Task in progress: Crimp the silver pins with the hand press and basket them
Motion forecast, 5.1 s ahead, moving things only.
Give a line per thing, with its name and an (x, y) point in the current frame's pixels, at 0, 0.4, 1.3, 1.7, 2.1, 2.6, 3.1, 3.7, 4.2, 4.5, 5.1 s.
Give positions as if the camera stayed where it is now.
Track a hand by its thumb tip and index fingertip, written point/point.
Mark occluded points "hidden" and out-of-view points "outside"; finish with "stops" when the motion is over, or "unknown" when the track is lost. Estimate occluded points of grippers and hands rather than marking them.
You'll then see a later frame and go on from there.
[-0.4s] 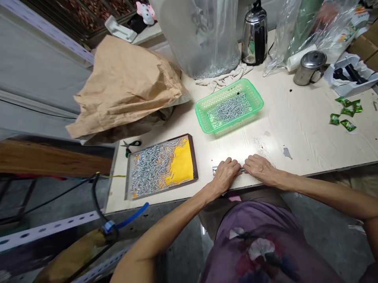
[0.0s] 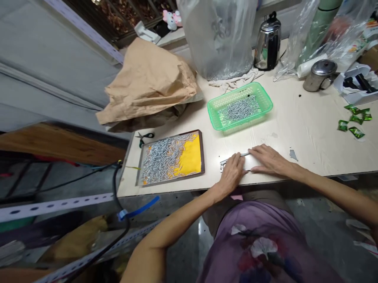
silver hand press pliers: (240, 161) (232, 167) (229, 167) (229, 167) (232, 167) (231, 167) (232, 168) (232, 167) (235, 166) stops
left hand: (246, 170)/(246, 159) (261, 185)/(259, 170) (178, 165)/(180, 166) (179, 167)/(183, 168) (225, 176)/(224, 177) (225, 178)/(224, 181) (225, 179)/(224, 183) (225, 179)/(225, 181) (241, 173)/(240, 163) (245, 171)/(245, 155) (248, 166)/(243, 165)
right hand: (250, 166)/(248, 154) (244, 143)/(245, 144) (217, 119)/(218, 119) (244, 157)/(244, 159) (248, 172)/(246, 173) (248, 172)/(247, 175) (246, 176)/(244, 163) (246, 172)/(242, 154) (248, 170)/(245, 161) (250, 172)/(247, 158) (249, 163)/(250, 166)

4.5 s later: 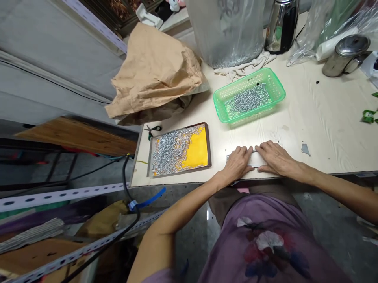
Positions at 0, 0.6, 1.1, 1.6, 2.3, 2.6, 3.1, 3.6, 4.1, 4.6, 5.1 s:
silver hand press pliers: (244, 158) (245, 159) (238, 159) (230, 158) (230, 158) (230, 158) (237, 159) (235, 160) (237, 159) stops
small silver pin: hidden hidden hidden hidden hidden hidden hidden (193, 147) (222, 163) (234, 169) (234, 170)
left hand: (253, 166)/(253, 149) (256, 160)/(251, 159) (265, 173)/(263, 159) (269, 177)/(263, 158) (193, 137)/(194, 139) (189, 139)/(192, 140) (190, 144)/(194, 147) (192, 148)/(195, 148) (218, 160)/(218, 163) (236, 169)/(232, 175) (237, 172)/(232, 178)
right hand: (258, 167)/(255, 152) (257, 158)/(258, 161) (252, 137)/(252, 138) (231, 170)/(235, 171) (233, 100)/(228, 94) (246, 148)/(242, 150) (251, 159)/(250, 162) (253, 162)/(252, 164) (252, 163)/(251, 164) (253, 164)/(251, 164) (252, 165)/(247, 156)

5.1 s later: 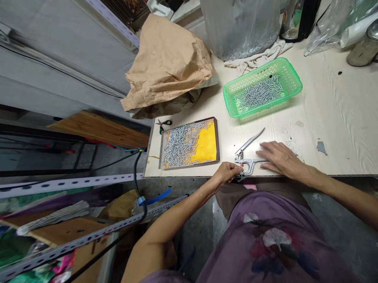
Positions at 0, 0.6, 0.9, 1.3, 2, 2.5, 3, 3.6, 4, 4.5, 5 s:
small silver pin: hidden hidden hidden hidden hidden hidden hidden hidden (205, 146) (239, 160) (244, 162)
left hand: (246, 168)/(240, 174) (246, 167)/(242, 172) (240, 165)/(238, 166) (262, 163)/(262, 145) (267, 159)/(264, 160) (273, 168)/(277, 159) (273, 187)/(274, 184) (196, 146)/(198, 147) (205, 148)/(206, 149) (241, 163)/(237, 162) (245, 161)/(241, 164)
right hand: (261, 162)/(256, 152) (262, 160)/(253, 142) (263, 159)/(256, 151) (266, 163)/(259, 144) (270, 155)/(271, 160) (268, 137)/(269, 136) (243, 167)/(246, 168) (239, 103)/(242, 105) (259, 148)/(258, 147) (267, 159)/(266, 162) (268, 159)/(267, 163)

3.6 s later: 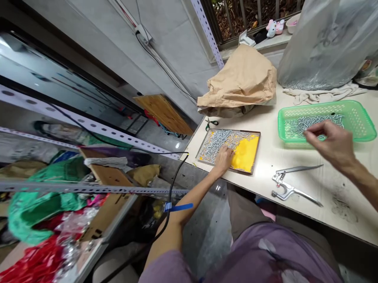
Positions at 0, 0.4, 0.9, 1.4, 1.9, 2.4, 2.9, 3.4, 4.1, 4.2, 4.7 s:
silver hand press pliers: (287, 182) (287, 182) (287, 182) (286, 183) (286, 182) (285, 185) (285, 184) (293, 185) (295, 186) (295, 183) (288, 178)
small silver pin: hidden (243, 156) (274, 183) (278, 188) (277, 190) (276, 194) (275, 193) hidden hidden hidden hidden
left hand: (233, 153)/(234, 154) (243, 158)/(243, 159) (275, 187)/(272, 185) (279, 187)/(274, 189) (277, 191)/(275, 194) (278, 194)/(273, 197) (279, 194)/(273, 197) (301, 199)/(305, 181) (303, 191)/(299, 188) (303, 191)/(302, 183) (315, 204)/(320, 197)
right hand: (303, 132)/(302, 135) (305, 182)/(302, 180) (307, 196)/(304, 199) (309, 197)/(305, 201) (310, 199)/(305, 202) (301, 204)/(300, 172) (302, 198)/(301, 174) (306, 201)/(306, 185) (309, 189)/(309, 192) (308, 189)/(310, 184) (300, 165)/(298, 164)

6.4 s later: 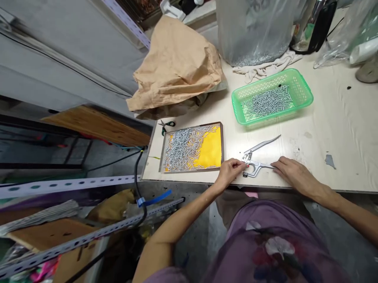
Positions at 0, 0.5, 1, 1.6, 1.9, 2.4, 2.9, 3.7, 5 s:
silver hand press pliers: (258, 159) (259, 159) (260, 162) (260, 161) (261, 162) (262, 159) (271, 157) (273, 160) (270, 164)
small silver pin: (247, 165) (248, 170) (249, 173) (248, 173) (249, 173) (248, 173) (251, 170) (252, 173) (256, 177)
left hand: (247, 165)/(245, 168) (247, 170)/(247, 174) (249, 175)/(248, 178) (245, 174)/(246, 177) (248, 176)/(247, 179) (249, 172)/(247, 176) (252, 169)/(250, 172) (252, 174)/(252, 174) (261, 178)/(257, 181)
right hand: (275, 168)/(272, 170) (279, 166)/(274, 170) (282, 167)/(276, 172) (282, 169)/(276, 173) (282, 169)/(277, 173) (283, 167)/(277, 170) (291, 161)/(286, 161) (294, 167)/(285, 167) (281, 173)/(278, 152)

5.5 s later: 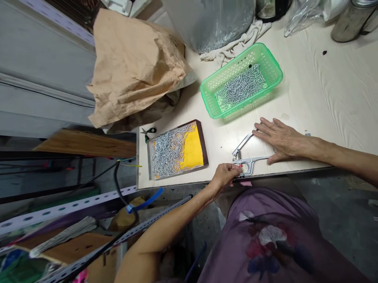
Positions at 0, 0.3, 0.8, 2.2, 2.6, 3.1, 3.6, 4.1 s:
silver hand press pliers: (247, 155) (247, 154) (249, 154) (240, 151) (233, 153) (233, 153) (233, 153) (240, 149)
small silver pin: (242, 168) (242, 168) hidden (236, 161) hidden hidden hidden hidden
left hand: (245, 169)/(242, 172) (246, 168)/(241, 172) (254, 162)/(250, 151) (269, 162)/(269, 150) (269, 175)/(270, 169) (180, 141)/(183, 141) (181, 137)/(186, 139) (229, 158)/(228, 161)
right hand: (263, 161)/(251, 134) (263, 158)/(253, 136) (262, 156)/(258, 145) (257, 123)/(258, 124) (233, 159)/(237, 161) (220, 123)/(214, 119) (247, 140)/(241, 137) (263, 152)/(263, 158)

